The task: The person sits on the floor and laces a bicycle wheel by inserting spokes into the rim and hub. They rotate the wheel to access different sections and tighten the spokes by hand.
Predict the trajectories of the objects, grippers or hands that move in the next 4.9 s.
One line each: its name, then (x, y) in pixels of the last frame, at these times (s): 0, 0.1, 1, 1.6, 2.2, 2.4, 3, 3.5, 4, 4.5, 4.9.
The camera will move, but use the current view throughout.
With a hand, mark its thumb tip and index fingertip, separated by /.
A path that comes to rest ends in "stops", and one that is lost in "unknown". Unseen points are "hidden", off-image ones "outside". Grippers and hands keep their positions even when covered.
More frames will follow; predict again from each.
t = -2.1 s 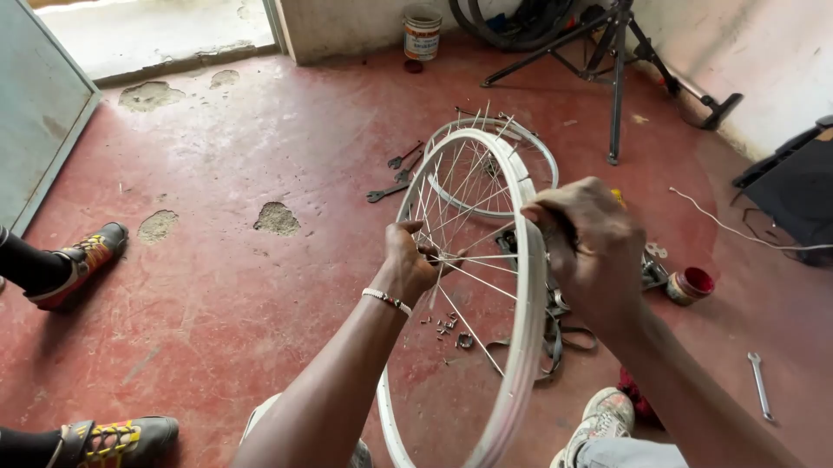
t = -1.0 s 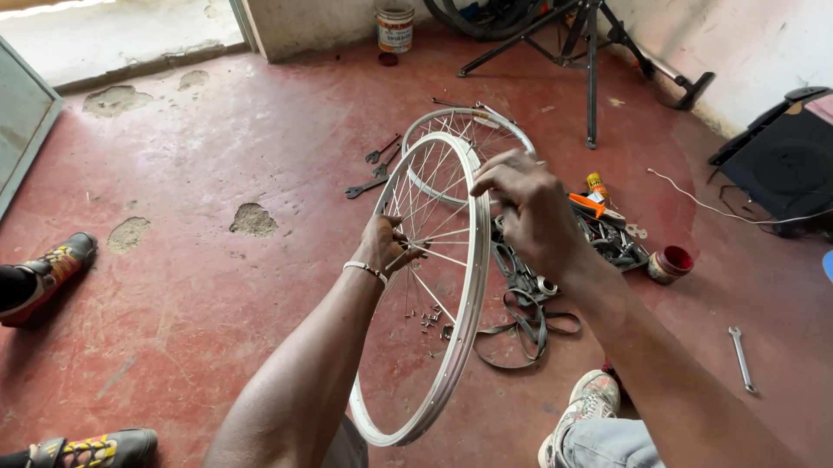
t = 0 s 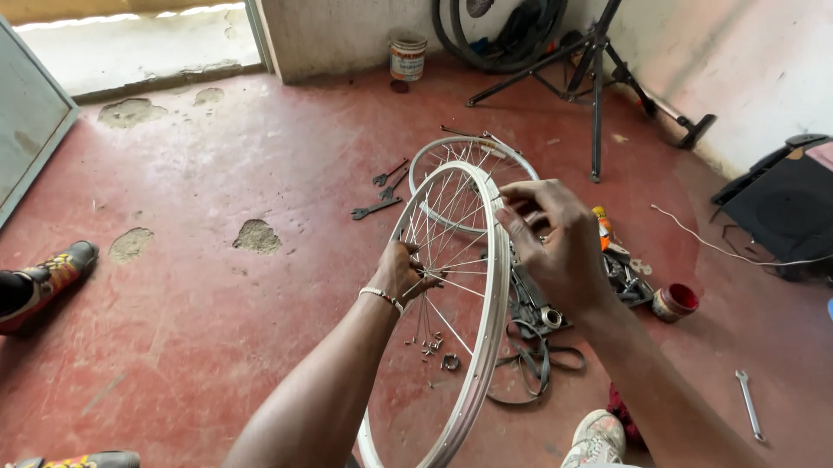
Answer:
partly laced silver bicycle wheel: (435, 299) (436, 295) (437, 294) (436, 295) (438, 297) (438, 298) (445, 303) (460, 298) (488, 316) (451, 322) (448, 331)
left hand: (418, 241)/(417, 250) (418, 237)/(417, 246) (420, 241)/(417, 248) (424, 242)/(417, 249) (426, 243)/(420, 251) (425, 245)/(419, 250) (429, 242)/(420, 252) (466, 276)/(462, 250) (534, 293)/(521, 228) (502, 262)/(498, 227) (463, 370)/(467, 346)
right hand: (495, 208)/(500, 200) (495, 215)/(511, 219) (496, 211)/(506, 219) (499, 218)/(499, 212) (499, 213)/(498, 222) (514, 201)/(510, 204) (505, 201)/(521, 214) (486, 199)/(506, 205) (519, 192)/(533, 199) (497, 196)/(512, 202) (481, 207)/(498, 210)

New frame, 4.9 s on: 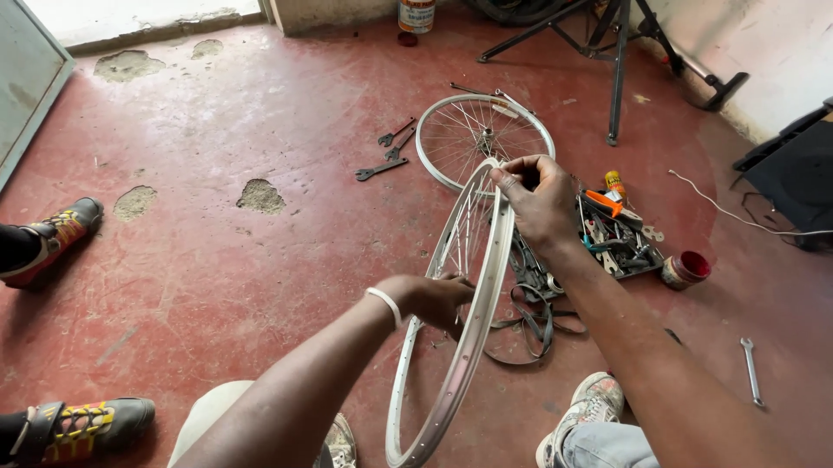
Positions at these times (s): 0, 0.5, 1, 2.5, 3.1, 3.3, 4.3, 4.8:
partly laced silver bicycle wheel: (450, 299) (459, 293) (476, 246) (468, 268) (456, 273) (461, 278) stops
left hand: (465, 338)/(469, 314) (461, 274)/(435, 198) (486, 201)/(433, 163) (481, 234)/(454, 220) (483, 241)/(456, 226) (484, 246)/(460, 230) (476, 249)/(454, 237) (475, 249)/(454, 238)
right hand: (489, 170)/(507, 173) (485, 185)/(466, 206) (569, 160)/(507, 206) (503, 182)/(501, 178) (513, 195)/(510, 179) (519, 191)/(512, 186) (509, 193)/(517, 186) (508, 196)/(529, 194)

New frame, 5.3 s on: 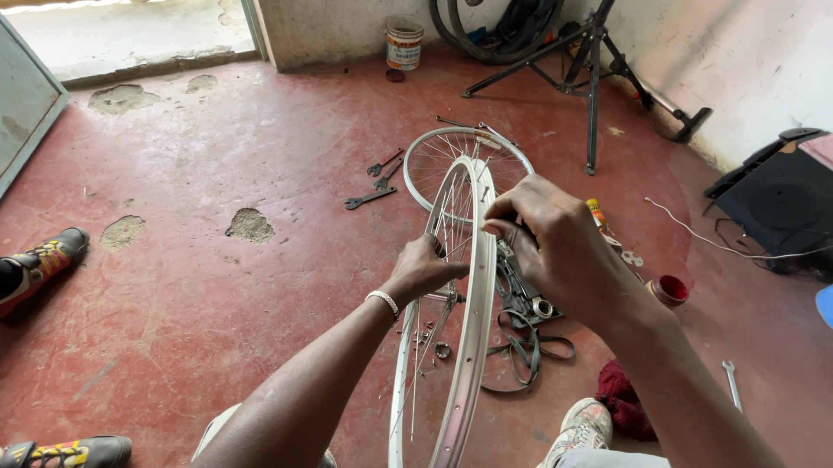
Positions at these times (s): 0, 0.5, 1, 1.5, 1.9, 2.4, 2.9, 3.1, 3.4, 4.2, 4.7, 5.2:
left hand: (468, 271)/(445, 259) (461, 272)/(440, 261) (454, 279)/(433, 266) (453, 280)/(435, 272) (451, 279)/(435, 273) (456, 282)/(434, 268) (455, 284)/(437, 268) (455, 284)/(436, 267) (452, 284)/(433, 267) (455, 278)/(438, 261) stops
right hand: (499, 230)/(496, 221) (504, 232)/(485, 214) (475, 216)/(484, 209) (480, 215)/(483, 219) (479, 219)/(478, 212) (538, 191)/(530, 185) (487, 206)/(475, 196) (479, 204)/(485, 202) (480, 210)/(474, 195) (475, 197)/(471, 191) (475, 195)/(479, 193) (471, 199)/(469, 194)

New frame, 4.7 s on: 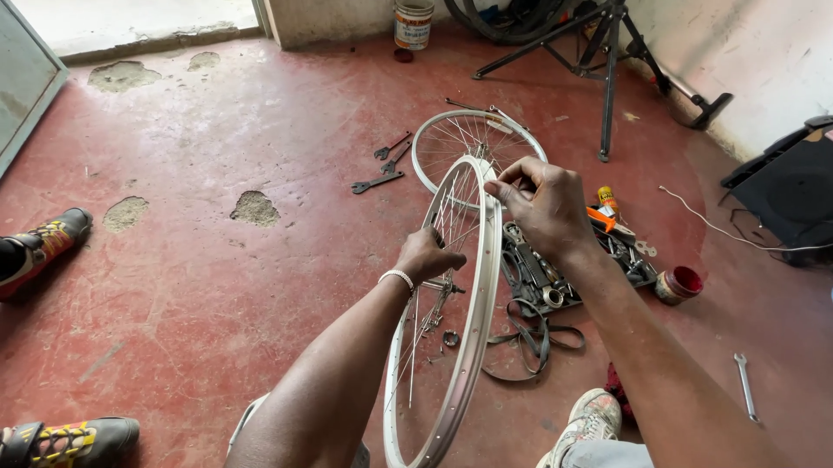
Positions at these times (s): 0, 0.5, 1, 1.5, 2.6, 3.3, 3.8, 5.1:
partly laced silver bicycle wheel: (445, 296) (438, 299) (436, 298) (436, 298) (429, 295) stops
left hand: (464, 270)/(446, 253) (463, 271)/(447, 251) (464, 272)/(449, 252) (465, 273)/(450, 250) (451, 261)/(447, 248) stops
right hand: (489, 185)/(492, 182) (484, 188)/(482, 183) (481, 189)/(480, 178) (478, 191)/(484, 178) (468, 186)/(468, 183) (462, 189)/(470, 177) (464, 185)/(469, 181) (467, 181)/(458, 181)

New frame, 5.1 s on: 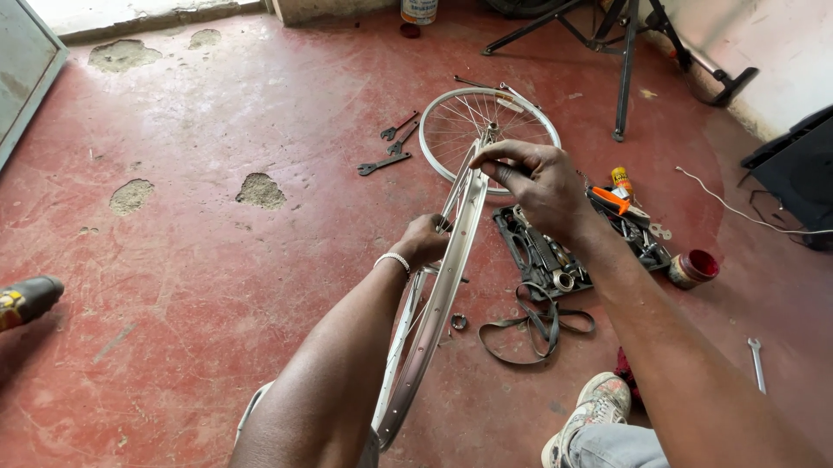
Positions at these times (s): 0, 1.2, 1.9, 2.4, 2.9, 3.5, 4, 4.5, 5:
partly laced silver bicycle wheel: (433, 281) (434, 280) (448, 283) (459, 287) (414, 256) (405, 265) (461, 240) (445, 245) (446, 247)
left hand: (465, 244)/(455, 235) (449, 239)/(450, 199) (487, 225)/(506, 174) (499, 244)/(496, 249) (450, 194)/(458, 198) (445, 219)/(420, 196) (477, 191)/(421, 161) (475, 197)/(427, 157) (470, 202)/(434, 161)
right hand: (477, 164)/(467, 164) (496, 159)/(494, 184) (510, 168)/(517, 201) (511, 168)/(511, 200) (467, 187)/(478, 212) (437, 197)/(458, 223) (468, 150)/(492, 138) (472, 153)/(493, 158) (473, 155)/(492, 163)

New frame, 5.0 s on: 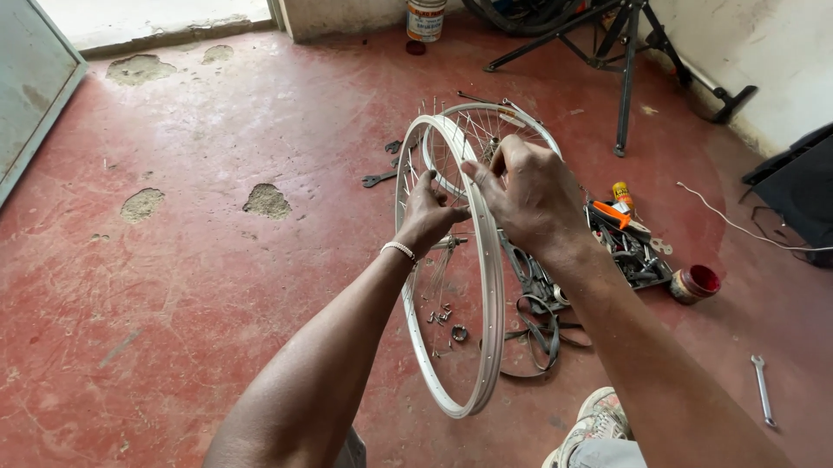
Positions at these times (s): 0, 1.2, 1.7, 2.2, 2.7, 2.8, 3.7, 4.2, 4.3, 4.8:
left hand: (473, 213)/(439, 174) (473, 227)/(451, 185) (470, 229)/(452, 184) (470, 231)/(455, 188) (473, 233)/(458, 189) (476, 233)/(457, 190) (478, 231)/(457, 191) (479, 233)/(458, 191) (480, 232)/(458, 190) (494, 240)/(465, 189)
right hand: (476, 167)/(495, 176) (477, 169)/(496, 184) (481, 180)/(492, 182) (469, 179)/(494, 189) (479, 179)/(501, 198) (484, 179)/(499, 193) (486, 179)/(495, 185) (481, 171)/(492, 180) (479, 163)/(485, 168) (484, 158)/(504, 167)

